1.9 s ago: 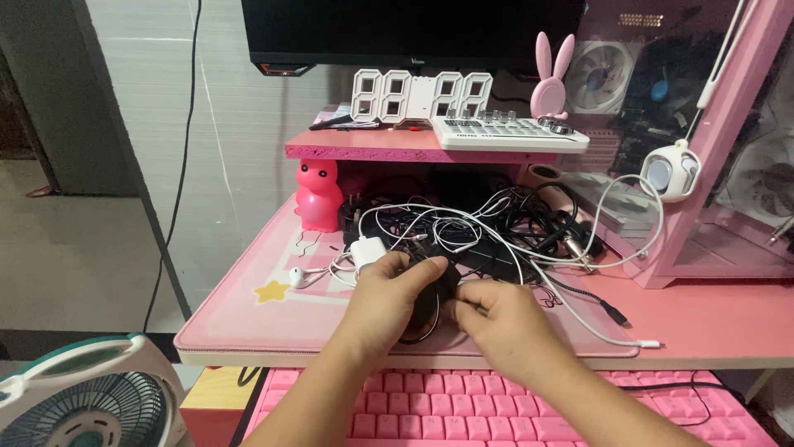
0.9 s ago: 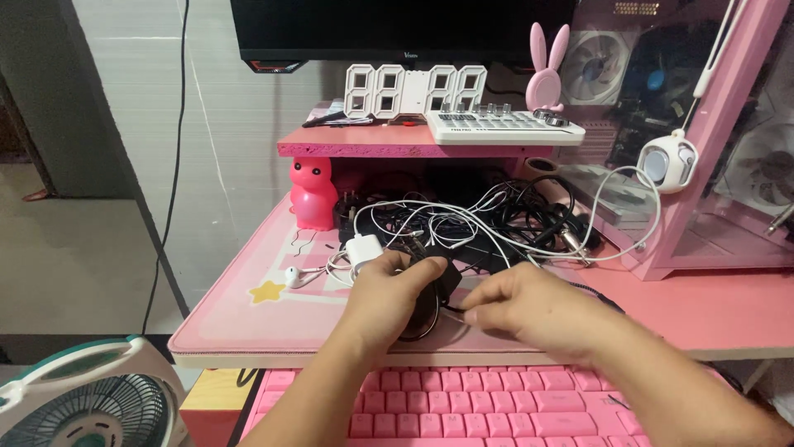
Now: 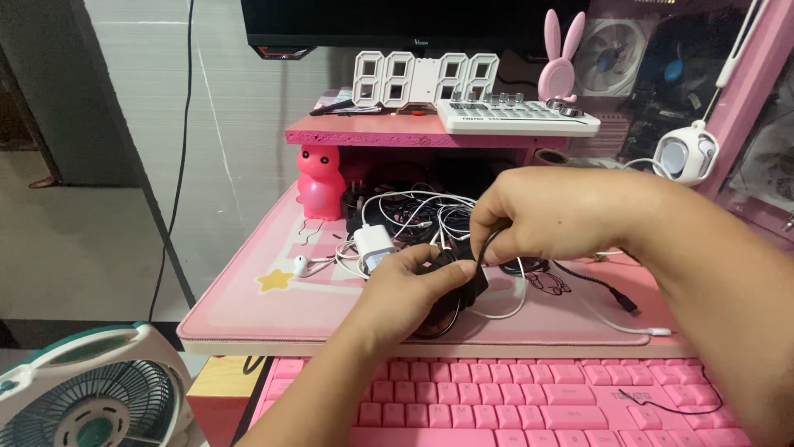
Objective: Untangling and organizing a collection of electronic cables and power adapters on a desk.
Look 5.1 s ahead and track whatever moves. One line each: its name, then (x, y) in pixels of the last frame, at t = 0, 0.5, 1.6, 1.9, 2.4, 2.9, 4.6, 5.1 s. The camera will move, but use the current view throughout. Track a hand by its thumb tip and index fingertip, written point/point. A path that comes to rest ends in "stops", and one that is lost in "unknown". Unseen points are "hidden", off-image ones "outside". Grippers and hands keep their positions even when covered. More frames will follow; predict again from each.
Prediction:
black power adapter with cord: (455, 286) (453, 282) (458, 286) (459, 287) (457, 286) (465, 308) (437, 264) (437, 258)
left hand: (469, 263)/(465, 270) (462, 258)/(464, 269) (465, 273)/(463, 278) (467, 275)/(457, 285) (464, 273)/(465, 277) (487, 307)/(485, 302) (457, 254)/(443, 251) (458, 261)/(448, 264)
right hand: (492, 260)/(487, 262) (466, 239)/(467, 233) (459, 242)/(460, 248) (465, 246)/(467, 256) (454, 245)/(446, 236) (478, 266)/(488, 274) (577, 164)/(551, 154) unknown

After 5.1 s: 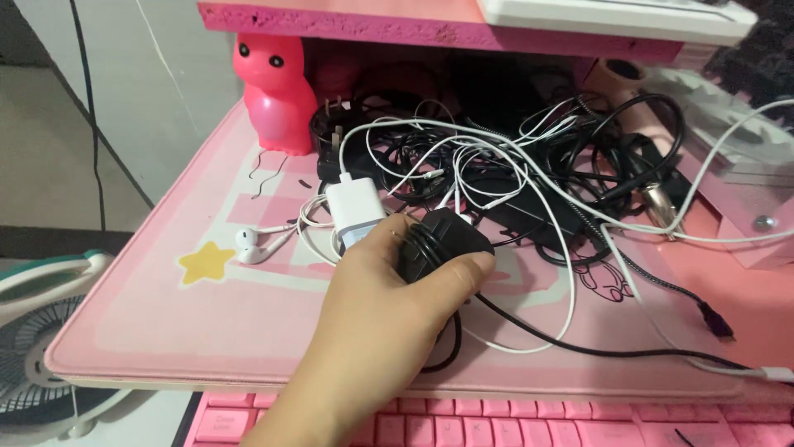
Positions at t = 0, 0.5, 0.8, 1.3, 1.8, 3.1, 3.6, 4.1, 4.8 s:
black power adapter with cord: (440, 248) (445, 244) (440, 252) (407, 255) (433, 255) (437, 298) (439, 297) (437, 307) (437, 296)
left hand: (477, 263)/(456, 255) (485, 260)/(459, 249) (482, 254)/(458, 249) (434, 236)/(427, 231) (474, 262)/(435, 245) (481, 317)/(464, 277) (471, 329)/(467, 282) (465, 293)/(462, 270) (464, 294)/(459, 283)

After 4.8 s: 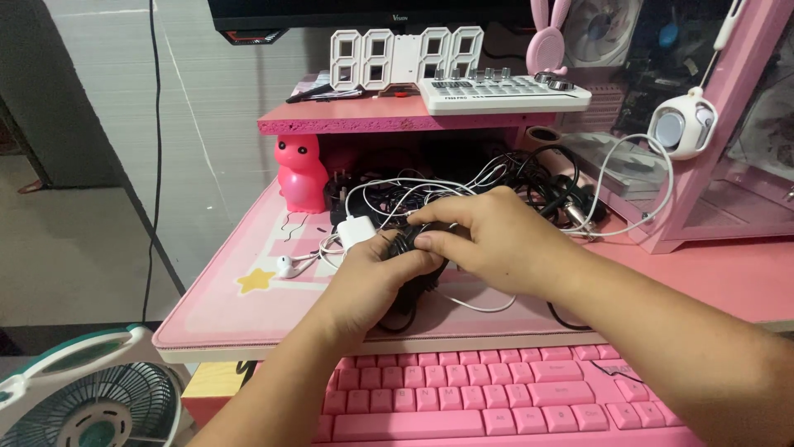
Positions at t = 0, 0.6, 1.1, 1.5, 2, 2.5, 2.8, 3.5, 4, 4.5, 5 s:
black power adapter with cord: (416, 258) (413, 264) (425, 269) (425, 268) (425, 266) (433, 270) (435, 275) (436, 267) (369, 242) (379, 238) (381, 252)
left hand: (430, 254)/(430, 256) (434, 262)/(435, 258) (430, 247)/(436, 238) (428, 235)/(409, 238) (434, 244)/(412, 244) (438, 247)/(437, 247) (441, 251)/(437, 255) (443, 248)/(436, 250) (348, 204)/(370, 223) (347, 203)/(380, 213) (364, 215)/(401, 207)
right hand: (426, 243)/(414, 223) (419, 255)/(378, 236) (402, 238)/(387, 231) (423, 231)/(392, 226) (432, 237)/(402, 227) (417, 232)/(395, 224) (419, 225)/(396, 218) (410, 226)/(403, 228) (404, 249)/(393, 247) (394, 238)/(396, 252) (396, 240)/(395, 250)

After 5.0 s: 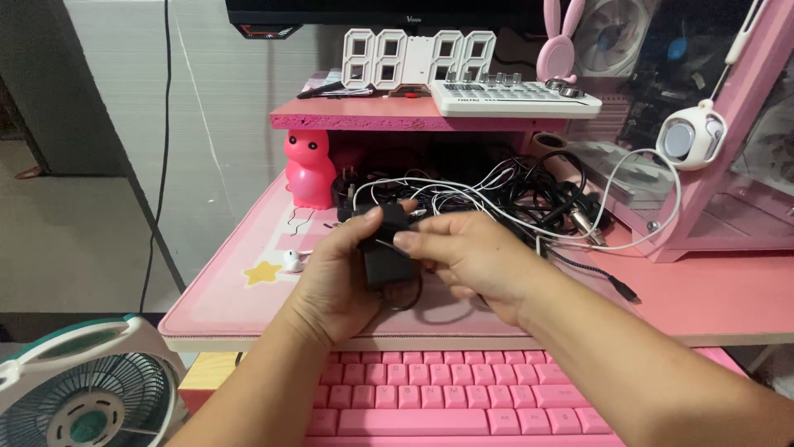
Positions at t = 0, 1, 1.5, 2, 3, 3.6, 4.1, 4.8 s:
black power adapter with cord: (388, 248) (386, 255) (389, 255) (389, 244) (437, 239) (423, 263) (414, 261) (403, 261)
left hand: (373, 211)/(409, 205) (394, 233)/(408, 244) (394, 230)/(412, 239) (414, 242)/(413, 245) (452, 271)/(424, 200) (453, 231)/(447, 218) (423, 218)/(438, 233) (397, 219)/(413, 238)
right hand: (404, 238)/(402, 248) (458, 246)/(434, 264) (427, 250)/(414, 243) (438, 252)/(434, 263) (453, 216)/(469, 263) (459, 234)/(467, 259) (455, 221)/(459, 269) (438, 229)/(445, 265)

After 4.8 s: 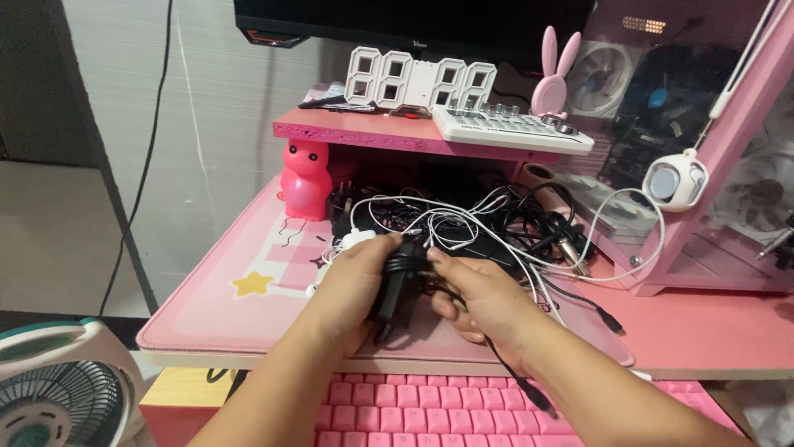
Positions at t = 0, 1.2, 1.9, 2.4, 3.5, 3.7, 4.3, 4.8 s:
black power adapter with cord: (399, 281) (384, 268) (394, 270) (400, 278) (361, 270) (355, 257) (326, 254) (321, 251)
left hand: (396, 238)/(410, 258) (356, 214)/(383, 236) (376, 230)/(391, 243) (385, 241)/(394, 240) (388, 270)/(364, 250) (375, 243)/(363, 247) (325, 224)/(338, 245) (327, 235)/(344, 232)
right hand: (437, 251)/(440, 287) (413, 233)/(423, 270) (412, 237)/(435, 257) (420, 247)/(434, 269) (383, 241)/(382, 250) (381, 235)/(370, 232) (355, 270)/(345, 249) (360, 276)/(354, 263)

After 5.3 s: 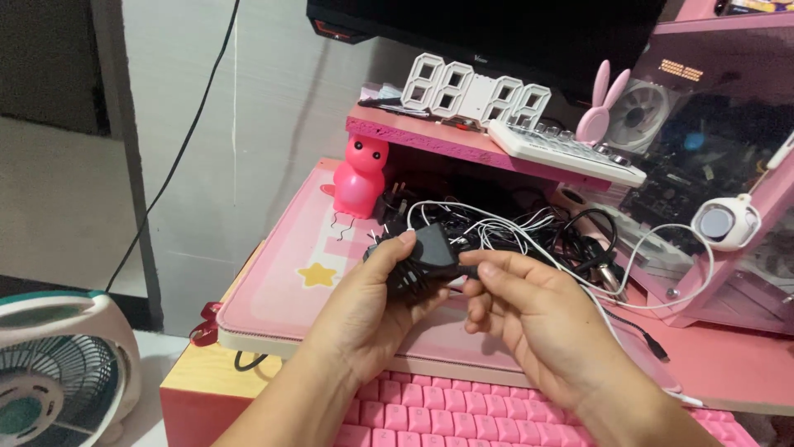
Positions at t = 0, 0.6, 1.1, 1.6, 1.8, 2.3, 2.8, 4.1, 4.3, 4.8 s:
black power adapter with cord: (416, 258) (458, 296) (464, 286) (447, 258) (441, 231) (508, 178) (506, 224) (493, 238) (495, 246) (489, 256)
left hand: (404, 236)/(427, 245) (448, 263)/(466, 273) (449, 259)/(473, 282) (413, 229)/(453, 248) (404, 200)/(438, 206) (444, 135)/(515, 147) (469, 173)/(523, 204) (525, 226)/(485, 208) (537, 244)/(498, 216) (518, 274)/(501, 231)
right hand: (488, 265)/(468, 262) (517, 308)/(497, 306) (522, 280)/(516, 280) (518, 262)/(494, 249) (532, 247)/(502, 239) (653, 196)/(597, 188) (630, 214)/(587, 205) (571, 254)/(544, 268) (564, 266)/(533, 290) (546, 291)/(516, 304)

